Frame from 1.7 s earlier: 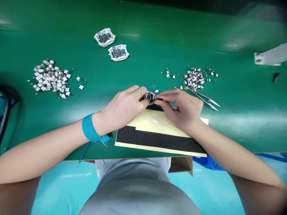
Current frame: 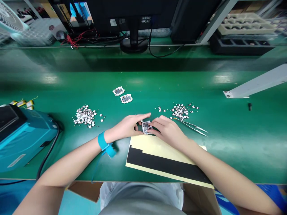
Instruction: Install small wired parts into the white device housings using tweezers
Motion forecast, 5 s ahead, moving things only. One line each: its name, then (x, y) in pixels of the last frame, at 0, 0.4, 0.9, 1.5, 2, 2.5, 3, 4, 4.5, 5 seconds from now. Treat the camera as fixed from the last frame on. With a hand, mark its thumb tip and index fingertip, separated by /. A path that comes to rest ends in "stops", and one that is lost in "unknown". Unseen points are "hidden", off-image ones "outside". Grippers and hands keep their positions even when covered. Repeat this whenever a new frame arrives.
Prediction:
white device housing: (147, 127) (145, 125) (150, 129) (151, 131) (151, 129) (151, 131) (150, 131) (151, 129) (159, 139) (159, 143)
metal tweezers with white tips: (191, 125) (191, 125) (191, 125) (191, 125) (191, 125) (191, 125) (191, 125) (220, 117) (230, 152) (223, 150)
left hand: (145, 133)/(153, 114) (148, 131)/(150, 115) (152, 136)/(152, 116) (153, 138)/(151, 119) (153, 139)/(148, 117) (153, 138)/(149, 120) (152, 139)/(150, 123) (151, 138)/(149, 119) (159, 156)/(158, 124) (161, 156)/(154, 124)
right hand: (148, 130)/(150, 126) (149, 127)/(150, 124) (156, 125)/(155, 129) (155, 127)/(150, 124) (151, 126)/(150, 126) (153, 126)/(154, 128) (151, 129)/(151, 131) (210, 129)/(210, 127) (202, 155)/(198, 147) (192, 152)/(191, 146)

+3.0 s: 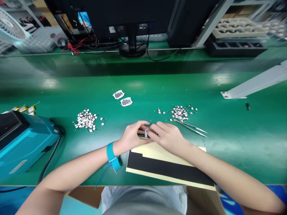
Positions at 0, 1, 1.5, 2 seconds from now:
white device housing: (150, 134) (151, 132) (158, 142) (158, 146)
metal tweezers with white tips: (191, 127) (218, 118) (227, 151) (217, 150)
left hand: (153, 142)/(149, 125) (151, 141)/(149, 123) (159, 159)/(156, 128) (161, 159)/(152, 128)
right hand: (151, 131)/(151, 134) (208, 130)/(208, 128) (199, 157)/(194, 149) (190, 153)/(188, 148)

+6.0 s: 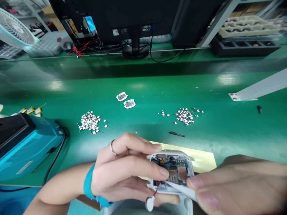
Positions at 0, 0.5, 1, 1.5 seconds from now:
white device housing: (170, 172) (150, 130) (103, 91) (97, 91)
metal tweezers with white tips: hidden hidden (247, 128) (254, 127)
left hand: (174, 200)/(162, 174) (146, 140)/(143, 130) (111, 96)/(108, 84) (125, 104)/(121, 90)

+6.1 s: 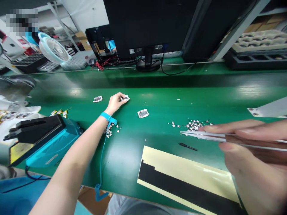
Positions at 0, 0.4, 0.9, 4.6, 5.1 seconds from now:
white device housing: (125, 99) (107, 97) stops
white device housing: (143, 113) (143, 113) (171, 133) (158, 115) (163, 92)
metal tweezers with white tips: (238, 140) (240, 133) (238, 150) hidden (240, 120)
left hand: (127, 100)/(126, 97) (144, 118)/(145, 106) (164, 149)/(163, 110) (158, 122)/(155, 118) unknown
right hand: (213, 139)/(238, 137) (208, 137)/(237, 128) (191, 153)/(205, 145) unknown

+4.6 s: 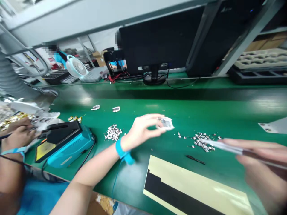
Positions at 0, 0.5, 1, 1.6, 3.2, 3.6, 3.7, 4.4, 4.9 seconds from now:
white device housing: (165, 124) (148, 110) stops
white device housing: hidden outside outside outside hidden (266, 172) (214, 180) (197, 142) (177, 145)
metal tweezers with white tips: hidden (237, 132) (254, 138) (251, 137) (257, 146) stops
small square wired part: (179, 136) (179, 136) (179, 136) (179, 136) (179, 136) (176, 133) (176, 132) (171, 128) (167, 133)

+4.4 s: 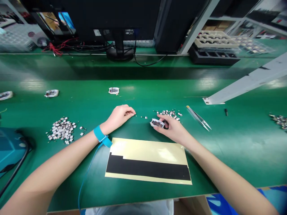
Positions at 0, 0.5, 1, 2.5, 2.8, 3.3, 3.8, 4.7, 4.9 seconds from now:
white device housing: (158, 124) (141, 131) (141, 132) (138, 129) stops
small square wired part: (135, 114) (130, 121) hidden hidden (137, 128) stops
left hand: (134, 114)/(136, 116) (129, 123)/(131, 122) (133, 135)/(137, 134) (135, 132)/(138, 132) (135, 132)/(137, 133) stops
right hand: (153, 128)/(154, 117) (144, 121)/(141, 118) (140, 129)/(137, 132) (142, 127)/(138, 126) (138, 137)/(137, 127) (139, 136)/(136, 127) stops

